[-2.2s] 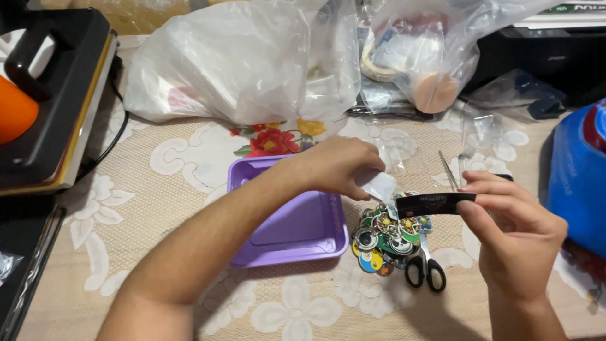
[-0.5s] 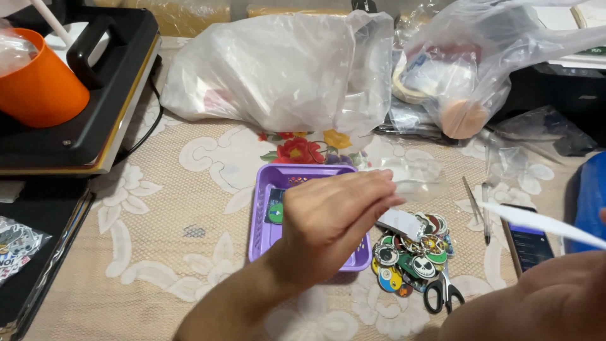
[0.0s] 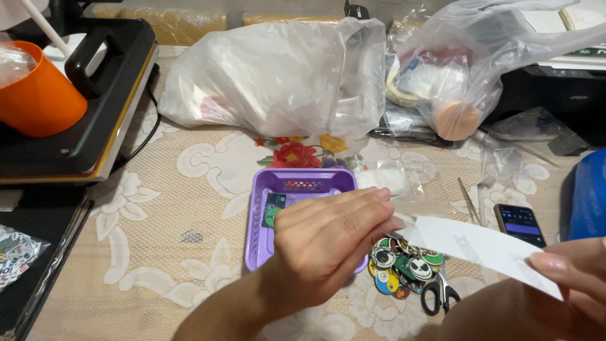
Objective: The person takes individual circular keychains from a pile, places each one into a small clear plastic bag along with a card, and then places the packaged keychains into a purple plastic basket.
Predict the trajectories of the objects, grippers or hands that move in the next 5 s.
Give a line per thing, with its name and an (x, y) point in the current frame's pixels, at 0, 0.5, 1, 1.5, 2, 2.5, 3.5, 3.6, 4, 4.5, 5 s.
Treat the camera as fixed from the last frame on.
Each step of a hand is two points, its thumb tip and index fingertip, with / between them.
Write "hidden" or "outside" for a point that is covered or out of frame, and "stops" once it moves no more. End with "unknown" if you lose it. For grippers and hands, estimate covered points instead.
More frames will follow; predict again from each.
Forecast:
black printed card with white back: (478, 248) (456, 240) (417, 226) (382, 212) (366, 216) (363, 218) (359, 221) (361, 221) (366, 241) (370, 246) (361, 241)
yellow and blue round keychain: (386, 281) (386, 281) (386, 281) (386, 281) (386, 281) (386, 281) (384, 269) (397, 266) (451, 209) (395, 205) (387, 214)
small clear plastic bag: (401, 218) (405, 212) (410, 223) (382, 209) (366, 212) (363, 214) (356, 216) (359, 217) (367, 236) (370, 240) (364, 235)
left hand: (390, 227)/(391, 206) (393, 226)/(399, 213) (397, 231)/(403, 220) (387, 210)/(393, 200) (376, 198)/(379, 153) (369, 200)/(381, 174) (361, 197)/(358, 195) (365, 200)/(359, 199) (378, 221)/(367, 221) (377, 216)/(369, 210) (381, 217)/(382, 177)
right hand: (591, 239)/(574, 261) (525, 257)/(515, 252) (436, 228)/(436, 219) (402, 205)/(407, 197) (437, 190)/(445, 183) (388, 252)/(386, 242) (398, 285)/(402, 278) (404, 281)/(410, 273) (466, 216)/(507, 211) (406, 199)/(415, 183) (398, 212)/(404, 204)

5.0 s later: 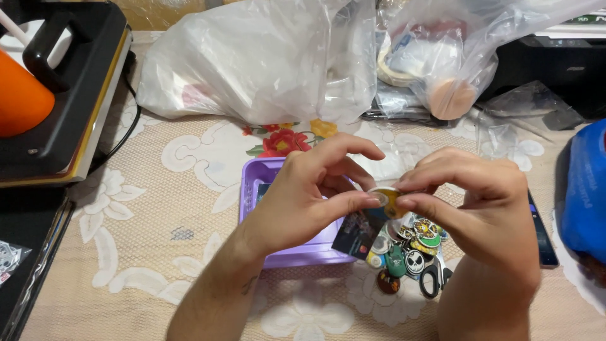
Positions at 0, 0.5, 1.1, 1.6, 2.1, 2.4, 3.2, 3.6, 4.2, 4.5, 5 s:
black printed card with white back: (359, 232) (368, 205) (374, 209) (370, 188) (382, 176) (377, 168) (323, 231) (334, 226) (321, 225) (293, 202) (291, 197)
yellow and blue round keychain: (385, 203) (378, 211) (369, 221) (368, 198) (382, 188) (375, 174) (321, 242) (332, 236) (320, 233) (294, 211) (291, 204)
small clear plastic bag: (362, 225) (370, 201) (377, 203) (370, 185) (382, 176) (377, 166) (325, 231) (335, 226) (322, 225) (294, 203) (291, 197)
left hand: (378, 206)/(378, 162) (378, 193)/(372, 164) (377, 182)/(368, 169) (365, 163)/(346, 141) (368, 170)/(371, 141) (364, 162)/(363, 151) (298, 205)/(295, 193) (208, 192)/(217, 185) (225, 191)/(231, 193) stops
right hand: (396, 199)/(402, 190) (396, 214)/(391, 195) (402, 205)/(424, 133) (402, 187)/(421, 180) (416, 163)/(423, 149) (403, 159)/(408, 144) (343, 210)/(340, 212) (355, 210)/(352, 209) (335, 206)/(333, 204) (302, 187)/(304, 185) (303, 181)/(305, 178)

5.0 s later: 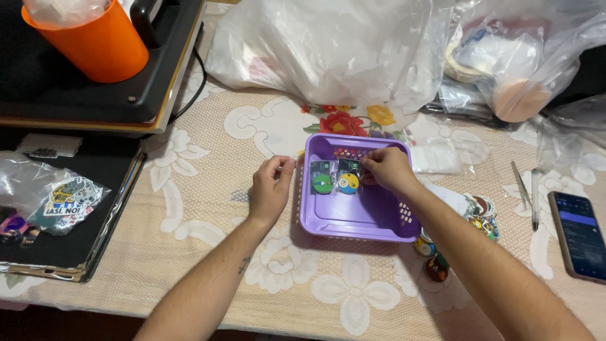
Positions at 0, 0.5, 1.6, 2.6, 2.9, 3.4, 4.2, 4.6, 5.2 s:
pack of small clear bags: (440, 157) (440, 157) (454, 163) (436, 166) (430, 163) (432, 159) (436, 161) stops
left hand: (292, 160)/(295, 165) (289, 163)/(294, 165) (445, 180)/(448, 149) (447, 177)/(449, 154) (446, 165)/(450, 148) (443, 159)/(449, 145) (439, 160)/(446, 148) (442, 162)/(450, 150) (448, 161)/(455, 150)
right hand: (361, 164)/(361, 161) (505, 174)/(507, 157) (468, 174)/(494, 154) (510, 155)/(530, 142) (513, 155)/(523, 152) (522, 162)/(503, 157) (483, 169)/(489, 156) stops

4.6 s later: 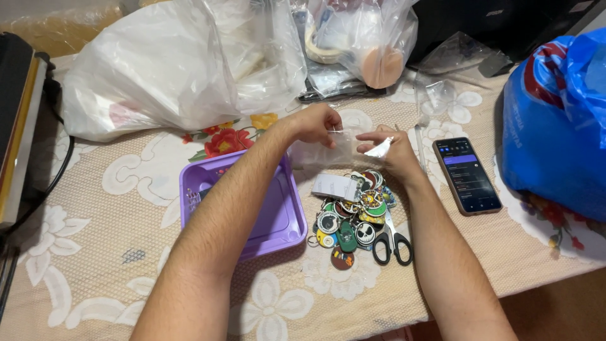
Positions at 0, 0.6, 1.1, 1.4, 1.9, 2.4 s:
small clear plastic bag: (376, 149) (375, 147) (363, 138) (376, 130) (382, 150) (332, 181)
left hand: (332, 148)/(337, 134) (336, 146)/(341, 133) (335, 145)/(337, 133) (329, 152)/(333, 136) (378, 162)/(380, 138) (322, 182)/(326, 177)
right hand: (355, 153)/(357, 135) (357, 150)/(357, 135) (365, 137)/(367, 131) (402, 113)/(401, 115) (386, 138)/(385, 122) (341, 170)/(333, 163)

